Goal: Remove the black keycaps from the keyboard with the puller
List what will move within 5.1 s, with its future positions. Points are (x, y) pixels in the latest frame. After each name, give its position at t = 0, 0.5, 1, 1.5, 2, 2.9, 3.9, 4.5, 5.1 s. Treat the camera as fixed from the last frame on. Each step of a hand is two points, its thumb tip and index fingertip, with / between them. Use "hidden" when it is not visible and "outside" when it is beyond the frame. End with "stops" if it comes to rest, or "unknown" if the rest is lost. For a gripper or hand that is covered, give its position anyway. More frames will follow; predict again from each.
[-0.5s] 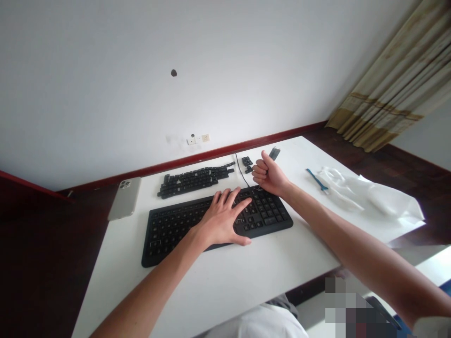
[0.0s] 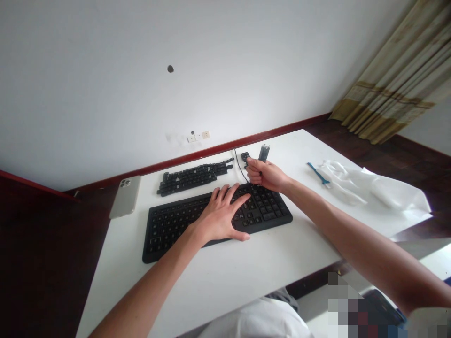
dark keycap puller: (261, 160) (264, 159) (264, 159) (261, 159) (271, 161) (259, 172) (265, 174) (265, 177) (264, 180)
left hand: (248, 241)/(250, 196) (267, 222)/(253, 191) (261, 216)/(255, 193) (258, 215)/(255, 193) (258, 216)/(256, 192) (253, 199)/(251, 190) (257, 191)/(255, 189) (258, 192)/(257, 191) (258, 190)/(259, 185)
right hand: (247, 158)/(259, 170) (248, 157)/(262, 169) (248, 158)/(262, 170) (245, 160)/(260, 172) (253, 158)/(267, 169) (241, 173)/(256, 184) (246, 172)/(258, 185) (244, 173)/(257, 189) (242, 176)/(255, 191)

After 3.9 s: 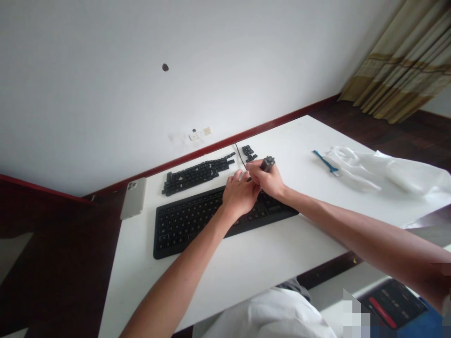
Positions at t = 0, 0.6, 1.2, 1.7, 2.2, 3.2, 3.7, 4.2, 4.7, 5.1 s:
dark keycap puller: (266, 166) (266, 169) (265, 172) (268, 175) (258, 174) (266, 170) (265, 171) (284, 141) (270, 149) (269, 153)
left hand: (260, 184)/(259, 182) (262, 185)/(261, 184) (261, 183)/(262, 178) (261, 184)/(264, 177) (261, 183)/(262, 179) (266, 178)/(271, 172) (267, 178)/(268, 176) (272, 174)/(273, 165) (263, 181)/(258, 181) (257, 173)/(254, 176)
right hand: (247, 166)/(260, 178) (244, 167)/(258, 182) (242, 171)/(257, 184) (245, 170)/(257, 186) (238, 176)/(254, 184) (242, 167)/(260, 184) (247, 164)/(267, 182) (261, 140)/(277, 155) (256, 156)/(269, 159) (255, 164)/(259, 164)

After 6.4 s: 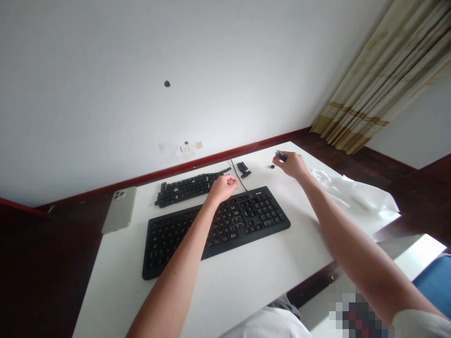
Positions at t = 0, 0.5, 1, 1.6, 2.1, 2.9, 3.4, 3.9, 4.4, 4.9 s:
dark keycap puller: (281, 157) (277, 160) (271, 163) (272, 162) (262, 159) (265, 162) (262, 166) (257, 164) (269, 165) (286, 180)
black keycap: (272, 166) (272, 166) (264, 168) (264, 166) (260, 164) (252, 160) stops
left hand: (237, 184)/(238, 186) (238, 185)/(238, 187) (238, 186)/(239, 187) (238, 186)/(239, 188) (238, 186)/(239, 188) (255, 181)/(252, 179) (252, 180)/(250, 183) (248, 176)/(248, 176) (244, 174)/(243, 174) (262, 197)/(256, 190)
right hand: (275, 161)/(275, 160) (272, 166)/(272, 165) (265, 165)/(267, 168) (267, 167)/(265, 164) (257, 164)/(258, 163) (265, 145)/(267, 159) (263, 149)/(266, 161) (254, 154)/(250, 166) (252, 170)/(250, 173) (267, 186)/(264, 184)

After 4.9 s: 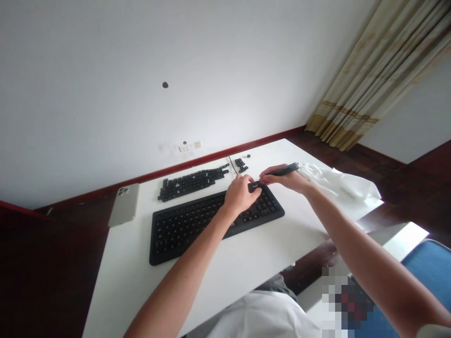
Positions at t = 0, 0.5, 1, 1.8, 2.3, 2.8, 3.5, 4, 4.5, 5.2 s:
dark keycap puller: (280, 172) (278, 174) (271, 174) (267, 180) (277, 174) (270, 178) (271, 194) (276, 194) (270, 197) (276, 196)
left hand: (259, 189)/(253, 183) (273, 210)/(257, 193) (265, 202)/(256, 192) (253, 195)/(253, 192) (253, 195)/(255, 191) (252, 194)/(255, 192) (250, 193)/(256, 188) (250, 192)/(256, 190) (250, 193)/(254, 193) (255, 188)/(255, 189)
right hand: (263, 177)/(260, 177) (259, 181)/(261, 183) (257, 185)/(257, 186) (258, 194)/(256, 193) (260, 181)/(262, 185) (258, 185)/(258, 187) (259, 195)/(259, 192) (262, 192)/(259, 191) (264, 195)/(263, 199) (256, 189)/(259, 195)

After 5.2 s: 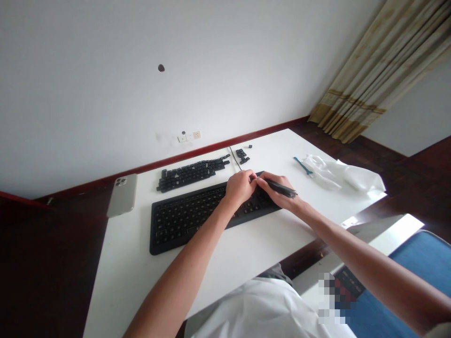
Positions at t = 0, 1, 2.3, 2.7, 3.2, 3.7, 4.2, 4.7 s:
dark keycap puller: (278, 188) (274, 199) (305, 184) (288, 175) (269, 165) (250, 156) (264, 141) (257, 146)
black keycap: hidden hidden hidden (257, 187) (254, 166) (243, 160) hidden hidden
left hand: (257, 180)/(257, 181) (280, 175)/(287, 183) (263, 167)/(265, 169) (259, 192)/(259, 188) (254, 170)/(252, 168) (244, 157)/(241, 161) stops
right hand: (259, 180)/(261, 187) (260, 192)/(261, 192) (276, 171)/(276, 181) unknown

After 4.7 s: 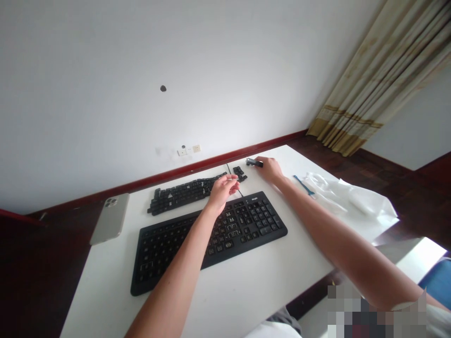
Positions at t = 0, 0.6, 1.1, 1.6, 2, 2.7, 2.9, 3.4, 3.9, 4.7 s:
dark keycap puller: (255, 163) (258, 162) (257, 164) (278, 160) (284, 171) (273, 173) (271, 175) (268, 182) (274, 192) (277, 192)
left hand: (238, 180)/(238, 179) (237, 180)/(238, 179) (237, 181)/(238, 179) (250, 190)/(252, 192) (259, 204)/(260, 205) (255, 204)/(261, 204) (253, 203)/(260, 206) (251, 205)/(257, 203) (254, 203)/(259, 204) (258, 184)/(269, 185)
right hand: (257, 165)/(253, 164) (261, 165)/(257, 166) (257, 167)/(255, 165) (264, 158)/(263, 167) (272, 165)/(280, 178) (256, 178)/(269, 183) (256, 179)/(270, 184) (252, 188)/(266, 196) (254, 191)/(261, 202) (254, 187)/(261, 201)

